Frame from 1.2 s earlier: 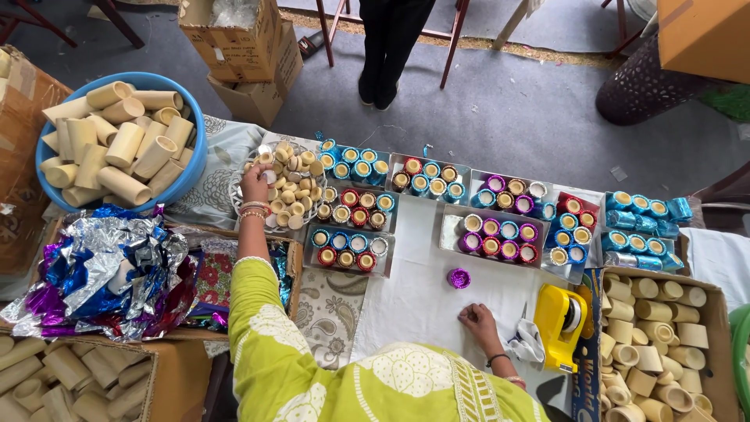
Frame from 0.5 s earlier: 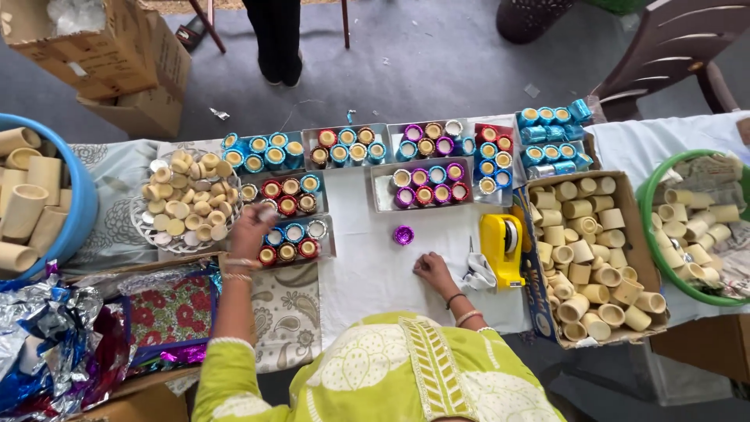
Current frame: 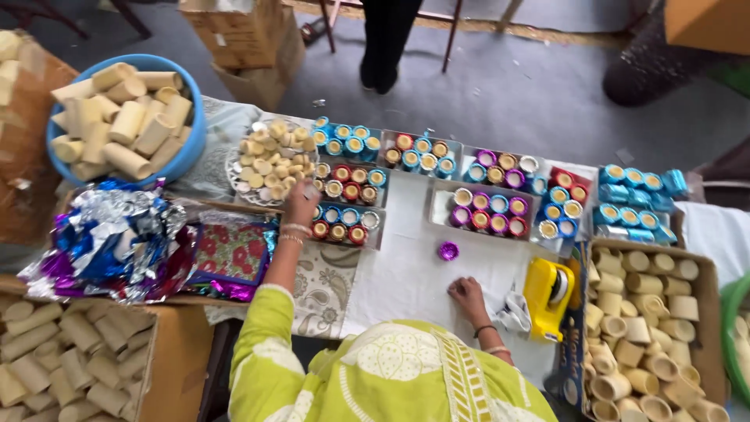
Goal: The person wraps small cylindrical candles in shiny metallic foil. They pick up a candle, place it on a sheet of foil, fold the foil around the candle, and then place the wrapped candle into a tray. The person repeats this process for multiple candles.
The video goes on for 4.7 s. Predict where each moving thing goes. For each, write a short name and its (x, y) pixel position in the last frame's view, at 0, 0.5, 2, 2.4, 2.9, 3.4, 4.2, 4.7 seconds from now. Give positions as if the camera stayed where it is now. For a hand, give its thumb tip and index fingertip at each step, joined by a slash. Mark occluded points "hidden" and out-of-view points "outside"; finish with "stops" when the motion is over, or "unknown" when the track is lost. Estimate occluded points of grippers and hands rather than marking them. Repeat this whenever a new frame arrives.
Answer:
purple foil-wrapped candle: (448, 251) (448, 251) (448, 251) (448, 251) (448, 251) (448, 251) (468, 263) (479, 272)
small crumpled white cloth: (513, 314) (513, 314) (509, 296) (492, 262) (471, 290) (473, 291) (527, 291) (527, 291)
small pale round disc: hidden hidden hidden (476, 257) (457, 278) (423, 279) (435, 276) hidden
left hand: (319, 193)/(311, 180) (285, 160)/(284, 157) (377, 205)/(372, 201) (477, 263)/(465, 262) (458, 280)/(450, 280) (423, 277)/(425, 270) (465, 273)/(473, 249) (471, 276)/(473, 266)
right hand: (449, 290)/(453, 287) (453, 293)/(457, 289) (506, 303)/(511, 292) (479, 266)/(490, 256) (466, 288)/(477, 280) (470, 300)/(476, 290) (465, 282)/(482, 251) (470, 283)/(485, 257)

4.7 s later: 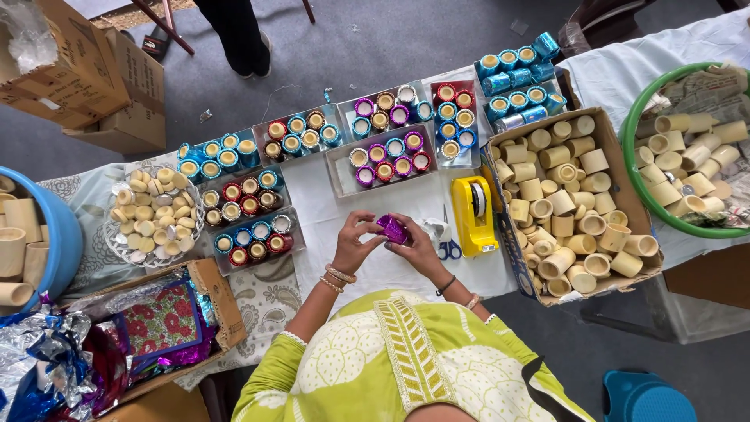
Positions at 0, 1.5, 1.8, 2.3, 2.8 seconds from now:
purple foil-wrapped candle: (393, 230) (394, 232) (393, 232) (393, 231) (377, 225)
left hand: (384, 239)/(382, 229) (383, 241)/(380, 230) (383, 239)/(384, 229) (383, 237)/(384, 230) (372, 230)/(373, 223)
right hand: (386, 246)/(390, 214) (387, 248)/(391, 219) (387, 247)/(392, 219) (385, 246)/(390, 217) (452, 232)/(454, 219)

